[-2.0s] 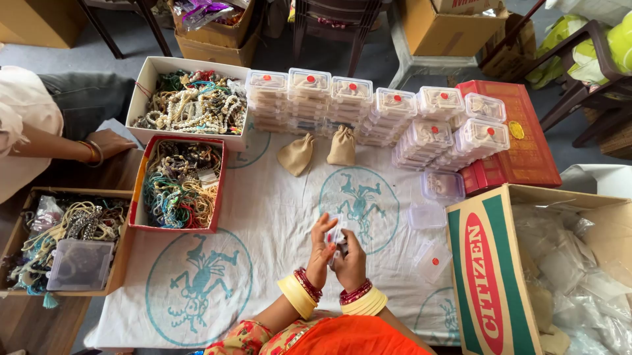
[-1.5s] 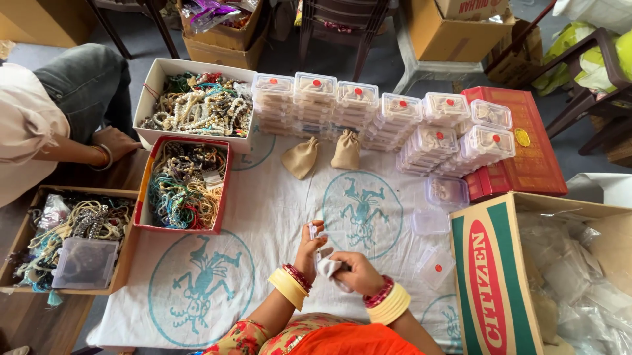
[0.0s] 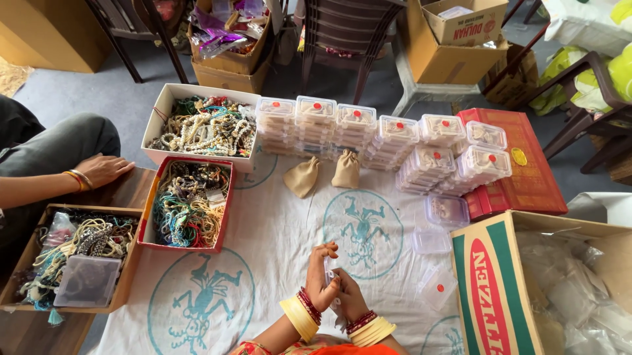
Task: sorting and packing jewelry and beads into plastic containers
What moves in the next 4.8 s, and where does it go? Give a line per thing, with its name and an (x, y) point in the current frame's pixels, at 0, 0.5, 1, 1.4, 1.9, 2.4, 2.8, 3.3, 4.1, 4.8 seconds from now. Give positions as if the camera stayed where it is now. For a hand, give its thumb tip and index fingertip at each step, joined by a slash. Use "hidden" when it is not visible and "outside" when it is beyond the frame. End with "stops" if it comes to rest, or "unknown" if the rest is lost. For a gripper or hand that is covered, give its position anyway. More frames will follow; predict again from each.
clear plastic box with red sticker: (331, 268) (319, 243) (332, 244) (337, 258) stops
pale grey wiping cloth: (337, 295) (377, 285) (373, 292) stops
beige drawstring pouch: (302, 177) (302, 177) (302, 177) (306, 164) (308, 166) (344, 248) (349, 267) (354, 241) (331, 272) (331, 266)
left hand: (339, 277)/(334, 255) (320, 254)/(324, 237) (329, 243)/(337, 228) (324, 187)/(317, 176) (300, 179)/(297, 172) (335, 244)/(339, 237) (337, 253)/(340, 249) (343, 252)/(345, 235) (326, 283)/(324, 267) (331, 278)/(323, 255)
right hand: (329, 284)/(327, 278) (384, 277)/(379, 265) (346, 283)/(337, 265) (333, 278)/(329, 272) (336, 277)/(335, 258) (347, 251)/(360, 229) (354, 269)/(355, 251) (358, 250)/(359, 237) (335, 294)/(337, 275) (339, 270)/(353, 246)

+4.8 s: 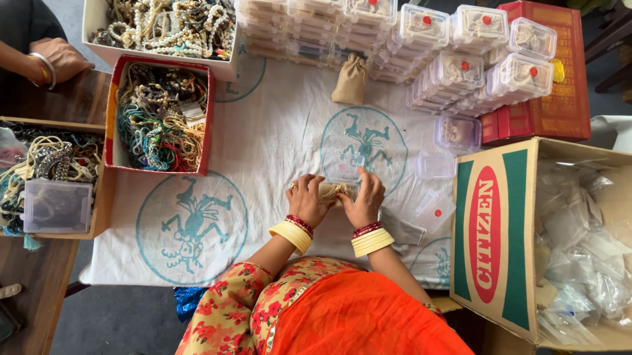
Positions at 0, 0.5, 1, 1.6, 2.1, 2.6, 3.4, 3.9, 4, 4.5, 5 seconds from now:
clear plastic box with red sticker: (341, 181) (340, 179) (342, 187) (336, 196) (336, 195) (330, 194) (466, 83) (467, 70) (468, 69) stops
left hand: (332, 202)/(324, 179) (337, 199)/(314, 167) (328, 193)/(312, 167) (324, 212)/(325, 193) (324, 211)/(323, 192) (327, 210)/(320, 182) (319, 191)/(306, 173) stops
right hand: (340, 193)/(358, 170) (336, 199)/(363, 163) (350, 187)/(367, 162) (351, 210)/(344, 201) (347, 205)/(345, 201) (339, 210)/(339, 188) (455, 104)/(465, 65) (453, 90)/(464, 62) (455, 88)/(466, 60) (451, 91)/(465, 61) (408, 173)/(438, 158)

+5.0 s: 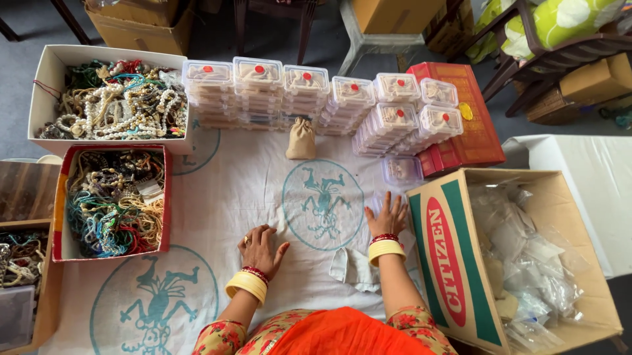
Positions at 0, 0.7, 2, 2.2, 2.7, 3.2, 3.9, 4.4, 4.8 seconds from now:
pale grey wiping cloth: (354, 268) (354, 268) (339, 267) (332, 268) (328, 246) (326, 245) (318, 252) (285, 270) (385, 226)
clear hinged plastic box: (383, 205) (288, 257) (298, 248) (299, 246) (277, 229) (262, 220) (251, 219) stops
left hand: (287, 245)/(273, 230) (300, 273)/(288, 236) (282, 263)/(285, 254) (287, 260)/(288, 245) (277, 245)/(266, 244) (273, 241)/(262, 231) (272, 244)/(234, 241) (288, 249)/(281, 240) (286, 257)/(273, 232)
right hand: (366, 210)/(389, 192) (290, 270)/(293, 238) (338, 262)/(344, 237) (341, 256)/(338, 244) (334, 253)/(336, 246) (325, 247)/(337, 231) (332, 244)/(335, 229) (299, 271)/(291, 243) (395, 225)/(405, 218)

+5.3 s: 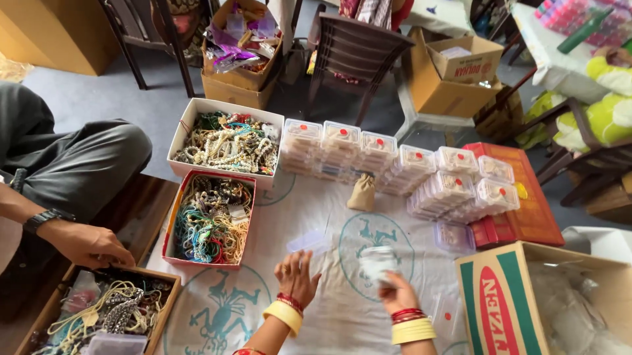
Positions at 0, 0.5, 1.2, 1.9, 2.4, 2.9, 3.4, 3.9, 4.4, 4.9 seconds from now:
pale grey wiping cloth: (377, 265) (380, 271) (365, 267) (350, 263) (384, 269) hidden hidden hidden (364, 296) (361, 296)
clear hinged plastic box: (308, 245) (331, 259) (334, 268) (336, 277) (357, 278) (353, 283) (360, 297) (360, 291) (354, 277) (359, 276)
left hand: (319, 275)/(314, 254) (333, 271)/(320, 259) (330, 270)/(345, 270) (340, 281)/(339, 271) (335, 274)/(339, 284) (340, 265)/(353, 260) (346, 280)/(358, 285) (342, 273)/(356, 275) (338, 262)/(363, 260) (337, 258)/(365, 254)
right hand: (390, 272)/(389, 272) (389, 277)/(393, 269) (347, 284)/(344, 264) (353, 268)/(354, 250) (390, 267)/(382, 266) (365, 290)/(368, 267) (379, 255)/(372, 253) (383, 274)/(381, 275) (366, 311)/(364, 297) (362, 312)/(364, 303)

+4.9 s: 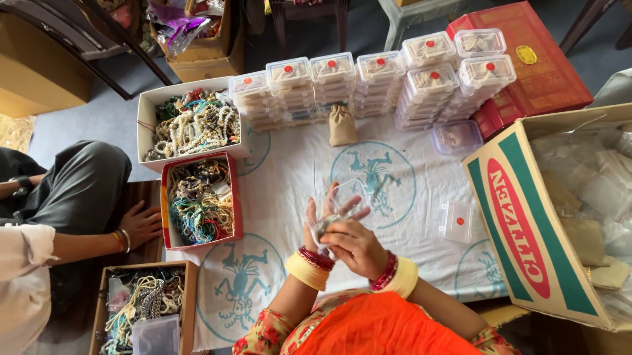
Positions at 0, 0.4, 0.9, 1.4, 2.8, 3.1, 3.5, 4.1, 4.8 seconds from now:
pale grey wiping cloth: (325, 228) (344, 211) (348, 211) (349, 243) (350, 243) (347, 248) (344, 226) (334, 245) (340, 246)
clear hinged plastic box: (339, 208) (335, 218) (345, 221) (345, 220) (350, 221) (342, 221) (331, 224) (343, 218) (328, 227)
left hand: (306, 199)/(340, 185) (300, 201)/(335, 191) (334, 208)/(348, 199) (338, 213)/(352, 202) (339, 219)/(355, 204) (325, 215)/(342, 200) (307, 206)/(339, 189) (323, 200)/(349, 193) (307, 200)/(334, 190)
right hand: (332, 242)/(328, 234) (355, 221)/(351, 212) (348, 214)/(346, 211) (348, 234)/(343, 226) (347, 231)/(343, 224) (350, 237)/(342, 239) (342, 232)/(338, 221) (335, 243)/(331, 235) (340, 252)/(336, 246)

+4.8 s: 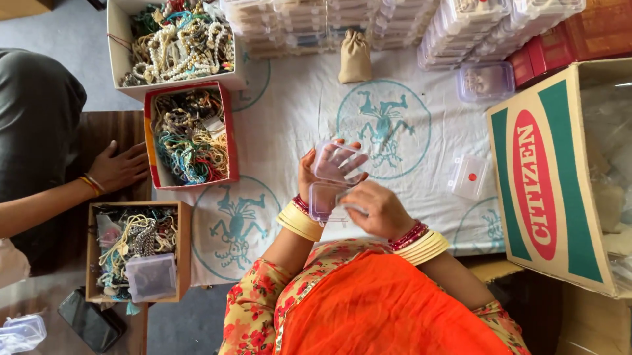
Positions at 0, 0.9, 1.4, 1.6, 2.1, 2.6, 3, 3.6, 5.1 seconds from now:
pale grey wiping cloth: (345, 204) (354, 204) (374, 199) (357, 224) (358, 216) (367, 192) (368, 195) (366, 197) (361, 172)
clear hinged plastic box: (332, 181) (338, 180) (365, 180) (360, 179) (347, 175) (349, 172) (345, 174) (367, 175) (354, 167)
left hand: (309, 150)/(341, 141) (315, 149)/(345, 142) (354, 150)/(387, 148) (350, 145)/(382, 143) (329, 140)/(360, 135) (328, 140)/(361, 133) (327, 141)/(359, 134) (353, 143)/(386, 143) (330, 152)/(357, 150)
right hand: (344, 210)/(340, 204) (350, 211)/(347, 204) (368, 199)/(366, 190) (356, 221)/(352, 212) (357, 217)/(354, 210) (364, 202)/(363, 196) (361, 201)/(363, 193) (356, 194)/(356, 186) (366, 184)/(359, 177)

